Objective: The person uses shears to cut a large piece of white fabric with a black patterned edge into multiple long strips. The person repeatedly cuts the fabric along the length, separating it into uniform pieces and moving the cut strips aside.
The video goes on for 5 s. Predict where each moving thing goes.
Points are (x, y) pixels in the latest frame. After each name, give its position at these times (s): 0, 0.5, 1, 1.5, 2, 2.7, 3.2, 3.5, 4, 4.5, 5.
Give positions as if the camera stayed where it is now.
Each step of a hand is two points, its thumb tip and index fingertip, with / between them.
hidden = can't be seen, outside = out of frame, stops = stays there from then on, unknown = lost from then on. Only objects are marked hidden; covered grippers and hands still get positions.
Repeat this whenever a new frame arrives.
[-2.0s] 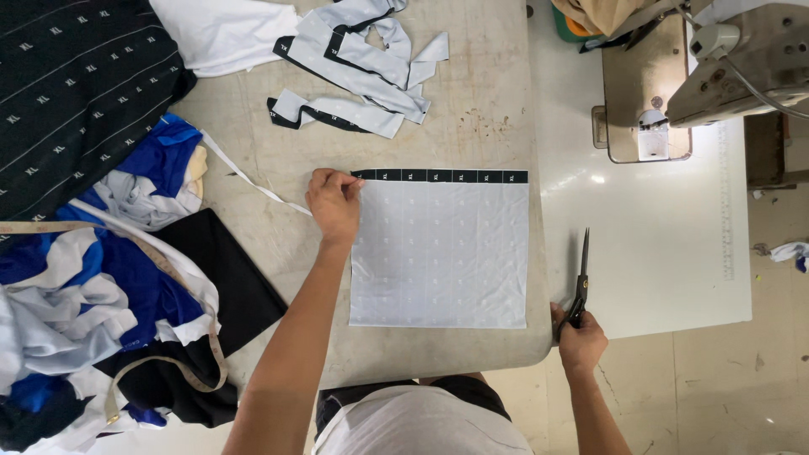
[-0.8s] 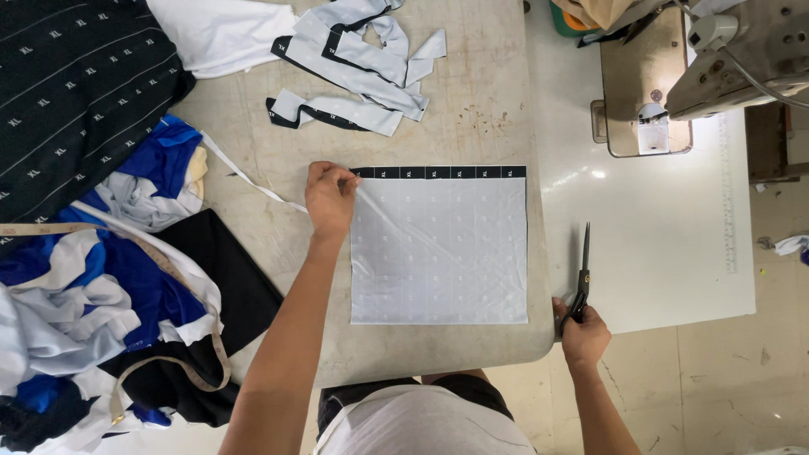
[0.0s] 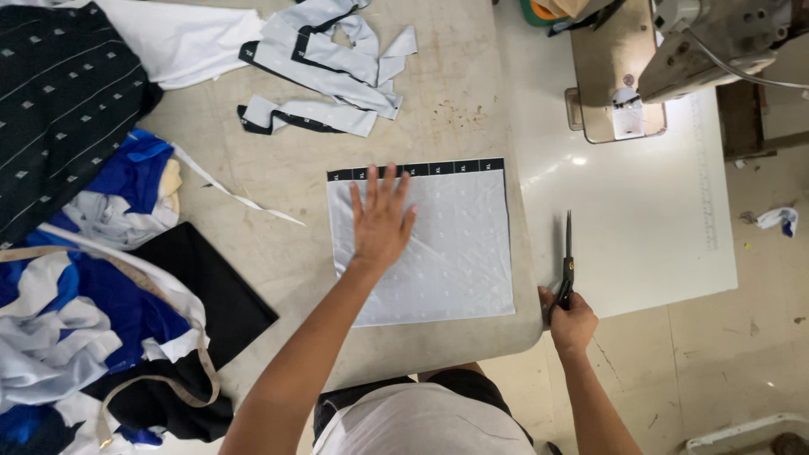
black-handled tailor's shears: (568, 265) (568, 268) (565, 268) (564, 268) (562, 268) (572, 255) (527, 142) (549, 164) (427, 395) (384, 409) (368, 384)
left hand: (414, 206)/(408, 175) (472, 177)/(464, 172) (473, 179)/(463, 179) (473, 177)/(466, 178) (476, 178)/(468, 176) (488, 169)/(469, 156) (405, 195)/(392, 168) (382, 203)/(360, 173) (324, 316)/(315, 285) (337, 330)/(331, 293) (341, 329)/(338, 294)
right hand: (543, 289)/(555, 306) (543, 291)/(555, 309) (541, 294)/(554, 313) (540, 293)/(554, 314) (538, 292)/(553, 312) (540, 277)/(554, 297) (492, 176)/(534, 178) (510, 202)/(542, 208) (430, 431)/(451, 444) (377, 440)/outside (353, 411)/(357, 428)

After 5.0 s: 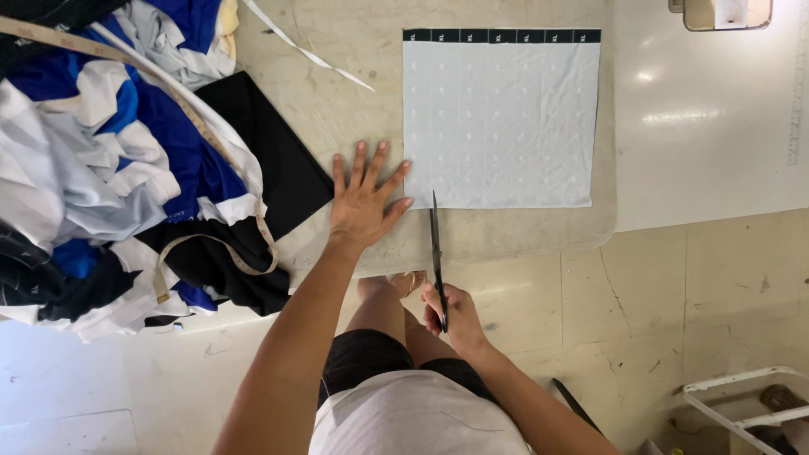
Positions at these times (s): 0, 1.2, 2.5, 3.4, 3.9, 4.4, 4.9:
black-handled tailor's shears: (437, 259) (433, 226) (434, 176) (443, 229) (447, 227) (460, 227) (450, 187)
left hand: (411, 201)/(410, 163) (412, 203)/(409, 162) (412, 204)/(408, 163) (410, 68)/(405, 60) (416, 56)/(406, 55) (417, 48)/(420, 20) (425, 110)/(425, 73)
right hand: (424, 282)/(422, 304) (416, 253)/(419, 275) (418, 191)/(421, 216) (434, 252)/(442, 279) (440, 267)/(468, 270) (451, 264)/(492, 267) (440, 215)/(456, 245)

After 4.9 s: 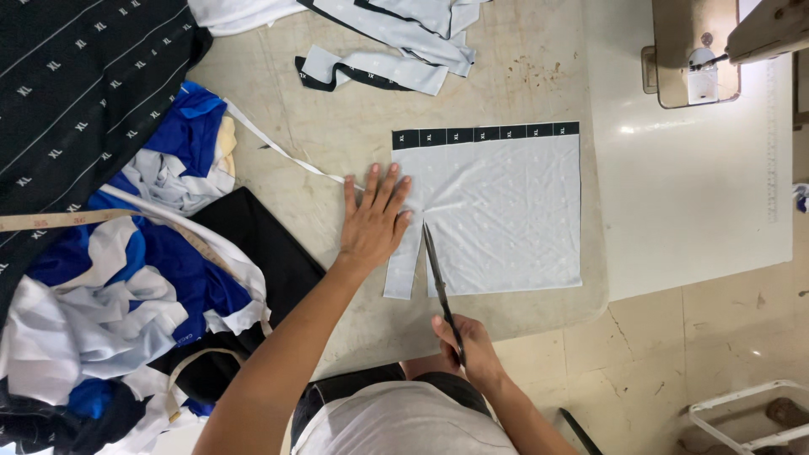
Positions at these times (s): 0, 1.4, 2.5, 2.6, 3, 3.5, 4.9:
black-handled tailor's shears: (440, 286) (425, 248) (424, 232) (423, 228) (424, 224) (420, 211) (490, 366)
left hand: (411, 212)/(409, 177) (412, 173)/(399, 134) (407, 169)/(397, 133) (407, 170)/(397, 132) (409, 169)/(400, 130) (411, 171)/(400, 131) (442, 171)/(436, 126)
right hand: (431, 317)/(448, 344) (411, 273)/(415, 293) (409, 258)/(419, 281) (407, 253)/(416, 275) (409, 248)/(418, 270) (403, 229)/(410, 252) (480, 408)/(484, 421)

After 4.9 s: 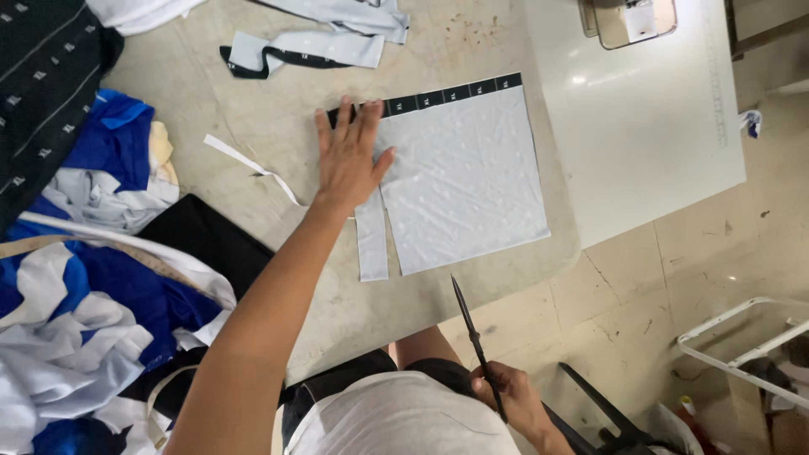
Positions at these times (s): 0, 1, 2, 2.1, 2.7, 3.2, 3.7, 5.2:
black-handled tailor's shears: (474, 336) (456, 343) (433, 299) (432, 299) (424, 278) (418, 259) (414, 241) (398, 192)
white fabric panel with black patterned edge: (455, 178) (446, 172) (438, 168) stops
left hand: (393, 149)/(378, 103) (391, 233)/(379, 196) (405, 265)/(387, 216) stops
right hand: (469, 378)/(476, 390) (453, 378)/(468, 397) (425, 336)/(433, 348) (425, 338)/(434, 351) (413, 313)/(432, 332) (408, 291)/(425, 313) (403, 272)/(415, 292) (386, 219)/(399, 238)

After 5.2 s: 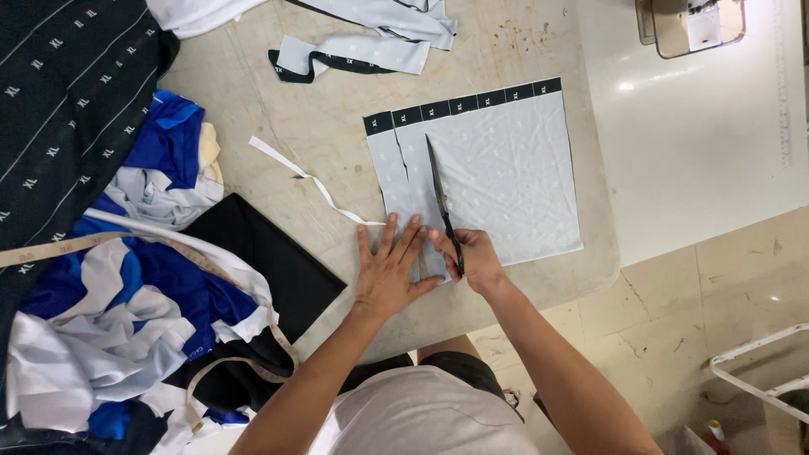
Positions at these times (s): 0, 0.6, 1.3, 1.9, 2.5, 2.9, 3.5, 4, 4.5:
black-handled tailor's shears: (441, 202) (437, 180) (453, 269) (493, 330) (485, 314) (485, 314) (490, 327) (478, 290) (478, 289)
left hand: (443, 281)/(426, 228) (443, 281)/(427, 227) (429, 264)/(420, 223) (464, 275)/(448, 218) (463, 275)/(448, 217) (462, 276)/(446, 217) stops
right hand: (428, 230)/(439, 249) (424, 205)/(433, 229) (446, 316)/(451, 319) (488, 363)/(505, 383) (472, 347)/(484, 364) (472, 349)/(486, 369) (484, 360)/(498, 380) (466, 323)/(481, 344) (467, 323)/(482, 345)

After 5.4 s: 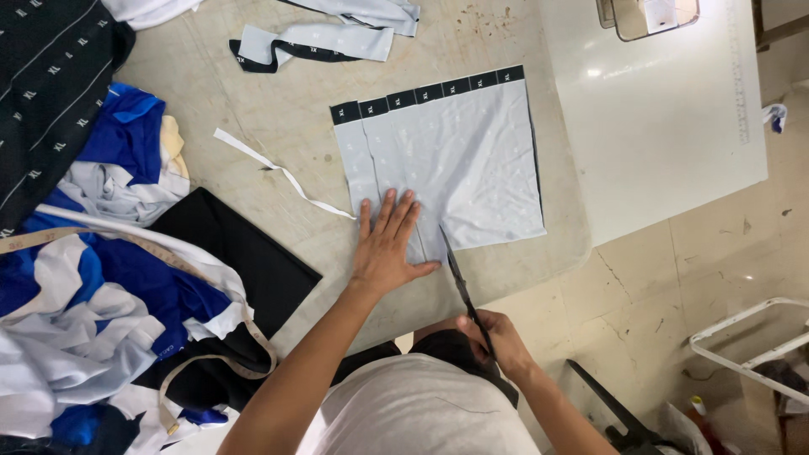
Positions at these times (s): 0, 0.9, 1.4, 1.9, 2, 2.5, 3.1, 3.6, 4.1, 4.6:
black-handled tailor's shears: (461, 284) (447, 253) (443, 239) (439, 228) (438, 217) (435, 203) (429, 180) (424, 163) stops
left hand: (438, 265)/(417, 202) (430, 254)/(414, 208) (431, 259)/(414, 207) (432, 260)/(415, 208) (432, 258)/(414, 207) (433, 263)/(415, 211) (433, 262)/(415, 210) (435, 261)/(416, 209) (403, 218)/(405, 192) (400, 156)/(394, 115)
right hand: (455, 318)/(478, 338) (437, 285)/(447, 303) (433, 269)/(445, 294) (428, 257)/(439, 279) (428, 244)/(438, 268) (421, 230)/(435, 256) (416, 207)/(427, 228) (412, 187)/(420, 210) stops

